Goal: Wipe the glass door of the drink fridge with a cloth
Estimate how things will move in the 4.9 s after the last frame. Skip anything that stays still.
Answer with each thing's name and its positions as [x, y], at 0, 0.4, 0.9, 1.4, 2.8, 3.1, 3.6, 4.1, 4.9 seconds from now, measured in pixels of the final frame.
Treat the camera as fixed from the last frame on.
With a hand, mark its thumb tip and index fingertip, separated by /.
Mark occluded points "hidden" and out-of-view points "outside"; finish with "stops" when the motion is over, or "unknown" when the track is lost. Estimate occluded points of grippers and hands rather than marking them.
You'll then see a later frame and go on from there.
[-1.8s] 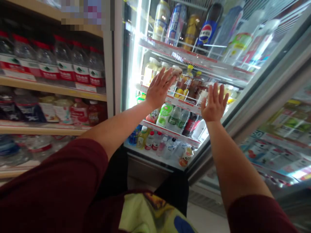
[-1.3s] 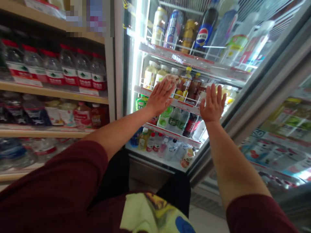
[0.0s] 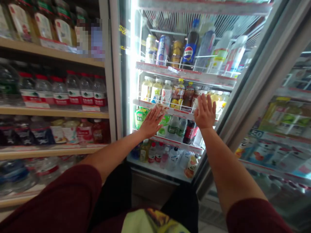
beige patterned cloth: [159, 112] [157, 105] [161, 103] [166, 104] [168, 97] [171, 93] [169, 92] [168, 89] [177, 96]
left hand: [162, 123]/[166, 112] [163, 116]/[165, 104] [165, 117]/[168, 103] [169, 118]/[173, 105] [171, 112]/[175, 99] [171, 109]/[177, 96] [170, 108]/[176, 95] [171, 106]/[176, 92] [174, 112]/[182, 101]

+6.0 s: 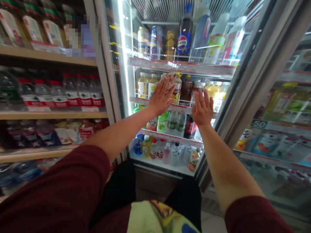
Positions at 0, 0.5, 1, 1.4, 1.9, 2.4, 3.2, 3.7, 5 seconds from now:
beige patterned cloth: [168, 82] [170, 84] [163, 86] [163, 84] [162, 82] [166, 85] [169, 84] [166, 88] [180, 102]
left hand: [172, 101]/[176, 86] [172, 103]/[178, 88] [168, 104]/[170, 88] [166, 103]/[169, 87] [167, 100]/[168, 84] [169, 105]/[173, 90] [170, 102]/[175, 88] [167, 105]/[172, 93] [154, 99]/[154, 85]
right hand: [195, 105]/[194, 92] [195, 106]/[194, 93] [195, 106]/[194, 94] [194, 107]/[194, 94] [194, 107]/[194, 95] [195, 107]/[194, 95] [195, 108]/[194, 95] [194, 108]/[194, 95] [183, 106]/[181, 95]

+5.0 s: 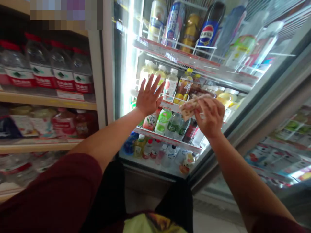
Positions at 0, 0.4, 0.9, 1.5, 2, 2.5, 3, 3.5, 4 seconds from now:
beige patterned cloth: [193, 107] [178, 120] [187, 120] [195, 101] [196, 93] [196, 99] [192, 108] [181, 121] [183, 117]
right hand: [196, 111]/[197, 99] [182, 122]/[176, 112] [189, 123]/[185, 112] [193, 109]/[190, 98] [194, 102]/[195, 88] [195, 107]/[194, 92] [191, 114]/[189, 100] [186, 121]/[178, 114] [186, 118]/[179, 107]

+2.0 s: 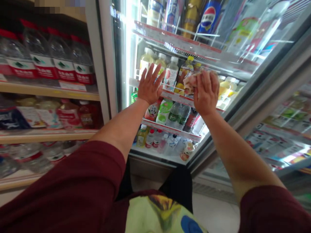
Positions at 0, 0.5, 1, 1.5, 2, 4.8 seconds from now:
beige patterned cloth: [195, 82] [195, 87] [191, 96] [181, 109] [182, 106] [172, 86]
right hand: [194, 90]/[195, 77] [194, 95]/[194, 80] [191, 102]/[189, 88] [186, 110]/[178, 102] [186, 107]/[179, 96] unknown

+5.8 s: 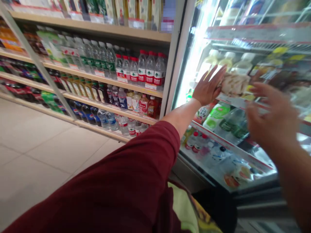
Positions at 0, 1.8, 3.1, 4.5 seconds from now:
beige patterned cloth: [234, 85] outside [225, 84] [231, 75]
left hand: [220, 86]/[223, 71] [218, 86]/[225, 66] [222, 93]/[229, 78] [225, 94]/[245, 82]
right hand: [234, 101]/[240, 84] outside outside outside

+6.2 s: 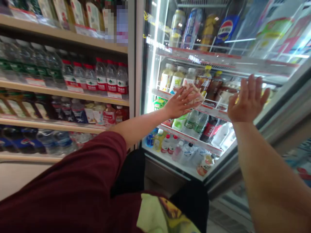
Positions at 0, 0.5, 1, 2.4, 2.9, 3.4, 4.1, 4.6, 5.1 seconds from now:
beige patterned cloth: [191, 95] [193, 91] [189, 85] [165, 97] [160, 103] [159, 99] [165, 89] [175, 91] [181, 81]
left hand: [191, 109]/[202, 100] [192, 105]/[203, 95] [189, 100]/[198, 90] [170, 108]/[175, 99] [165, 112]/[170, 103] [165, 108]/[168, 98] [171, 102]/[174, 91] [180, 105]/[185, 94] [187, 96]/[193, 85]

